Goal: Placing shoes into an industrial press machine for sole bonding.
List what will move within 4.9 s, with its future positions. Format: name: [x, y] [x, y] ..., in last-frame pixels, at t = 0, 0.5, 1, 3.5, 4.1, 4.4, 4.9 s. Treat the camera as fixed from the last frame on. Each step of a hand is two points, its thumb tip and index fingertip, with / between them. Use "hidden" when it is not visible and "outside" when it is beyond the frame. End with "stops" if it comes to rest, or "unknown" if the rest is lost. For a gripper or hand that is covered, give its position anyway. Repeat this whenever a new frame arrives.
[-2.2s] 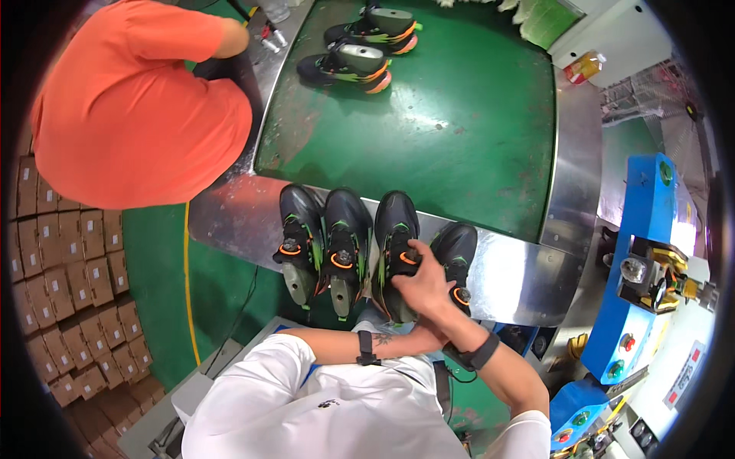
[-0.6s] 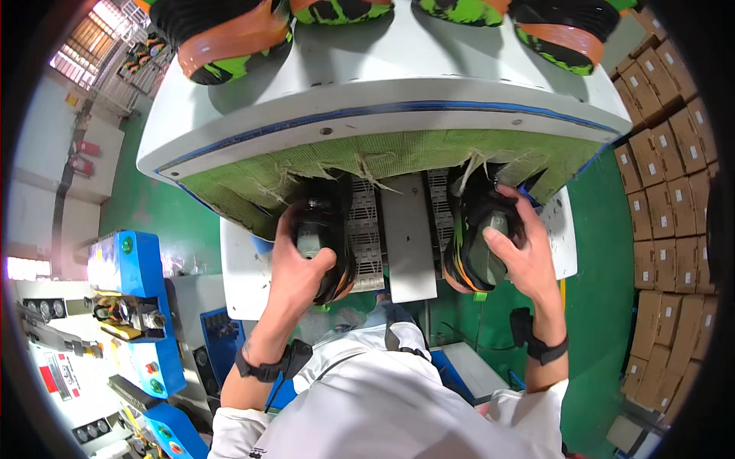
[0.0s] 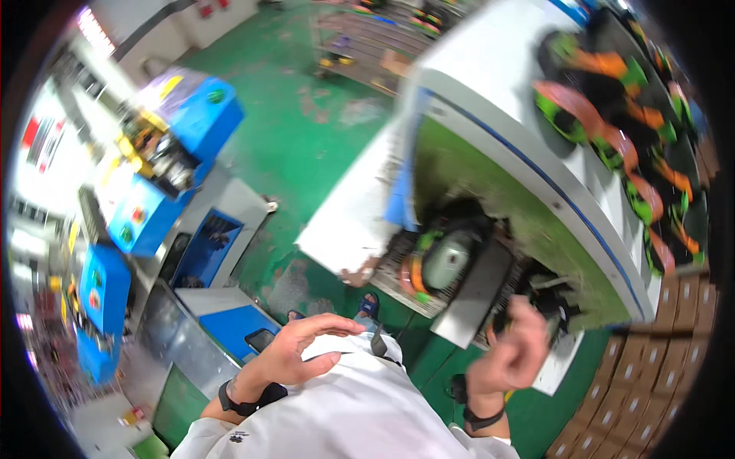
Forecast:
black sneaker with green and orange sole: outside outside outside [140, 111] [122, 125] [107, 133] [67, 171]
black sneaker with green and orange sole: hidden hidden hidden [137, 235] [200, 312] [195, 302] [193, 321]
left hand: [336, 357]/[353, 327] [245, 423]/[235, 424] [289, 412]/[294, 422] [136, 255]/[132, 262] [198, 311]/[196, 312] [198, 321]/[193, 324] [205, 344]/[198, 345]
right hand: [502, 333]/[509, 322] [196, 396]/[193, 394] outside [169, 94]/[170, 99] [157, 127]/[157, 117] [145, 124]/[141, 110] [147, 267]/[128, 259]

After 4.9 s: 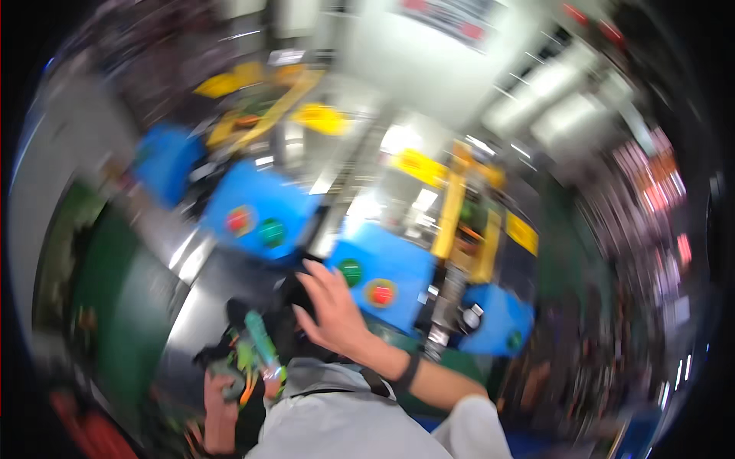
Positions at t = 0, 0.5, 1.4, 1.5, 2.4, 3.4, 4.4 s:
black sneaker with green and orange sole: [249, 350] [249, 391] [92, 143] [94, 144] [194, 356] hidden [199, 343]
black sneaker with green and orange sole: [247, 119] [247, 119] [247, 119] [247, 119] [247, 119] [280, 110] [155, 376]
left hand: [230, 381]/[224, 360] [219, 425]/[221, 396] [129, 382]/[133, 370] [134, 385]/[137, 375] [195, 377]/[179, 361] [283, 117]/[290, 106] [184, 398]/[164, 392]
right hand: [300, 310]/[304, 274] [278, 364]/[240, 361] [84, 176]/[97, 149] [82, 179]/[95, 154] [258, 377]/[250, 345] [328, 359]/[333, 345] [272, 385]/[259, 365]

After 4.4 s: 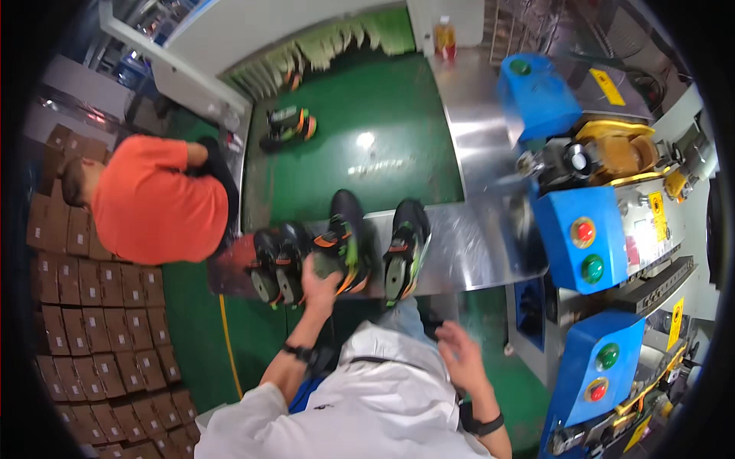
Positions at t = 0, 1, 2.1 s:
black sneaker with green and orange sole: [405, 249] [385, 328] outside
black sneaker with green and orange sole: [342, 243] [376, 418] hidden
left hand: [338, 274]/[320, 251] [317, 307]/[379, 284] [313, 436]/[328, 451]
right hand: [441, 348]/[448, 323] [337, 424]/[388, 440] [294, 457]/outside

